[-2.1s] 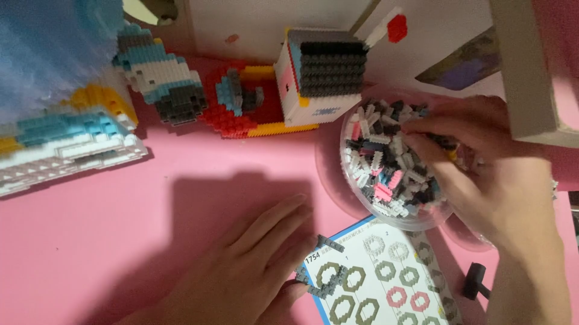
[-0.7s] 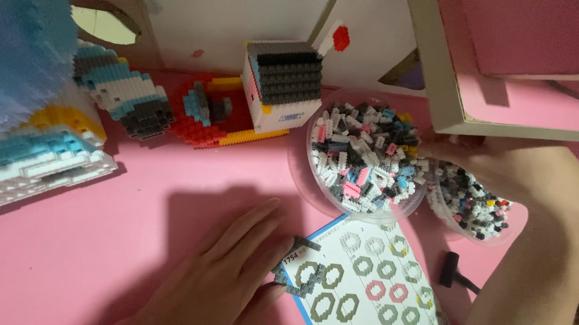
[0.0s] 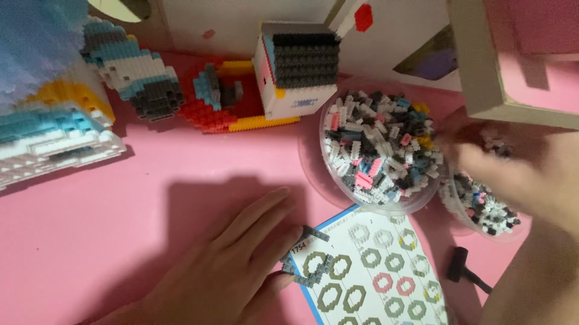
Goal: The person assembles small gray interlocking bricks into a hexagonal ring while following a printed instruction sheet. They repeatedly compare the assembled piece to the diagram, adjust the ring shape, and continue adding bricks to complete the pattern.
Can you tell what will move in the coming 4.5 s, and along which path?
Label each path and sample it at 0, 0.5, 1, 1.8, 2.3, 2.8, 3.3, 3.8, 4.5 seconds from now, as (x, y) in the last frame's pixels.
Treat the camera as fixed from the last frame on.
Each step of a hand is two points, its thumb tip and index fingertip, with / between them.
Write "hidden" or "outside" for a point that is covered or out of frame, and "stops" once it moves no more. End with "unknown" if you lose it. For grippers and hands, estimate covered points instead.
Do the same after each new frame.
gray brick ring: (306, 255) (307, 258) (298, 255) (296, 250) (295, 250) (295, 249) (296, 249) (290, 265) (294, 282)
small gray brick: hidden (362, 288) (332, 272) (330, 275) (318, 262) (318, 263) hidden hidden hidden
left hand: (292, 277)/(298, 228) (285, 272)/(307, 234) (293, 273)/(306, 232) (294, 280)/(303, 225) (294, 277)/(302, 227) (295, 276)/(302, 224) (294, 279)/(303, 222) (303, 302)/(290, 234) (307, 306)/(299, 246)
right hand: (445, 142)/(440, 129) (360, 303)/(376, 291) (330, 288)/(331, 275) (338, 282)/(331, 271) (331, 272)/(322, 262) (335, 267)/(321, 257) (335, 271)/(318, 256) (318, 283)/(304, 276) (335, 280)/(317, 272)

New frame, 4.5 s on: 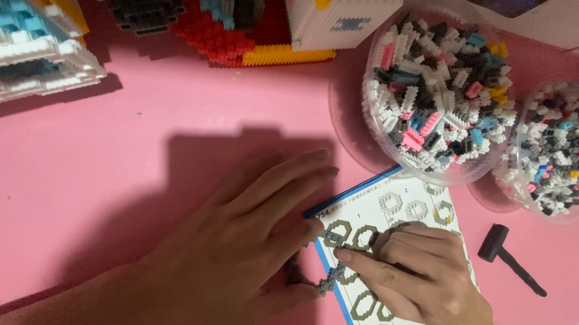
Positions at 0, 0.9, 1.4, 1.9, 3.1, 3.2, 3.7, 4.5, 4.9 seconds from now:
gray brick ring: (316, 261) (324, 263) (326, 261) (330, 258) (335, 253) (331, 251) (333, 244) (337, 236) (332, 229)
left hand: (332, 292)/(324, 221) (322, 311)/(319, 235) (329, 311)/(328, 223) (328, 298)/(332, 222) (335, 291)/(330, 218) (332, 286)/(336, 210) (339, 292)/(344, 215) (335, 291)/(331, 203) (335, 264)/(338, 187)
right hand: (363, 262)/(341, 250) (382, 255)/(355, 261) (388, 239)/(371, 233) (374, 241)/(361, 226) (350, 283)/(360, 226) (344, 290)/(359, 221) (344, 266)/(359, 215) (347, 261)/(361, 210) (348, 263)/(368, 209)

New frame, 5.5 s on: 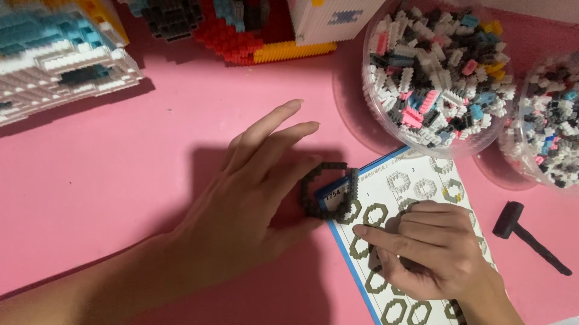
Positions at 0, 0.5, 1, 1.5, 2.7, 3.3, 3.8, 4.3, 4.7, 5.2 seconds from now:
gray brick ring: (328, 191) (330, 191) (326, 176) (331, 187) (326, 189) (324, 188) (326, 191) (329, 192) (326, 189) (324, 187)
left hand: (330, 221)/(325, 163) (331, 218)/(328, 163) (322, 193)/(323, 153) (312, 192)/(317, 163) (314, 191)/(314, 163) (312, 186)/(317, 159) (314, 186)/(316, 169) (314, 187)/(309, 175) (312, 184)/(310, 170) (311, 189)/(305, 170)
right hand: (380, 243)/(356, 228) (380, 241)/(357, 229) (381, 239)/(359, 228) (381, 237)/(362, 223) (377, 233)/(353, 219) (388, 228)/(357, 224) (388, 224)/(358, 221) (390, 225)/(359, 224) (388, 224)/(358, 222) (398, 203)/(376, 198)

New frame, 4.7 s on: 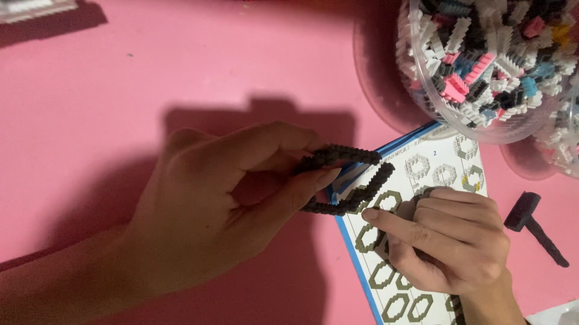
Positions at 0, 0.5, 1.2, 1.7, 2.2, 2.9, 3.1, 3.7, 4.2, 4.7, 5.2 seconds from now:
right hand: (405, 218)/(369, 213) (415, 193)/(390, 187) (429, 207)/(389, 204) (423, 203)/(380, 203) (424, 203)/(381, 204) (421, 200)/(381, 202) stops

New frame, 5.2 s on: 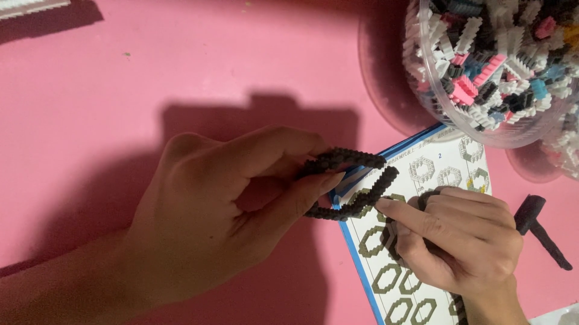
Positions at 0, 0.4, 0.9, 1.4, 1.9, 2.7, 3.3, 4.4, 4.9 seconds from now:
gray brick ring: (348, 183) (350, 182) (350, 183) (341, 189) (332, 195) (337, 195) (342, 201) (357, 207) (359, 208)
left hand: (331, 181)/(329, 158) (328, 177)/(326, 157) (330, 179)/(329, 156) (322, 181)/(326, 161) (320, 190)/(326, 177) (322, 191)/(320, 169) (330, 197)/(329, 174) (358, 242)/(376, 190) (354, 252)/(363, 183)
right hand: (421, 204)/(384, 205) (419, 204)/(384, 204) (414, 203)/(381, 204) (399, 218)/(375, 207) (539, 82)/(538, 73) outside outside (390, 250)/(398, 233) (397, 249)/(387, 226)

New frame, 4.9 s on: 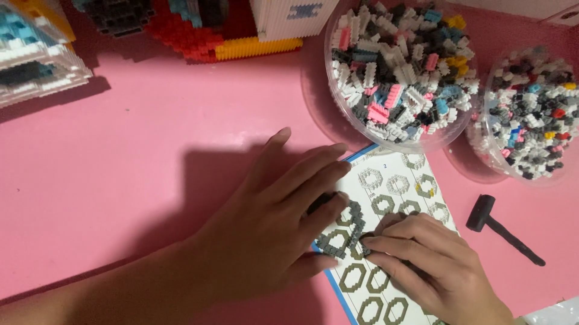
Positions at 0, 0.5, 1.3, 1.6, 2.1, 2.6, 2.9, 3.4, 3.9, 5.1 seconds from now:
small gray brick: (365, 248) (364, 252) (335, 247) (333, 250) (333, 249) (337, 253) (338, 254) (337, 254) (338, 254) hidden
left hand: (337, 266)/(337, 203) (310, 262)/(346, 187) (324, 286)/(345, 190) (325, 288)/(346, 190) (325, 286)/(346, 191) (327, 286)/(346, 188) (328, 288)/(346, 188) (328, 289)/(349, 184) (326, 286)/(346, 185) (329, 295)/(349, 180)
right hand: (377, 261)/(367, 241) (367, 268)/(364, 246) (340, 253)/(331, 234) (341, 258)/(331, 240) (340, 256)/(329, 238) (346, 259)/(333, 241) (349, 260)/(336, 242) (347, 259)/(335, 241) (349, 257)/(337, 240) (353, 257)/(335, 248)

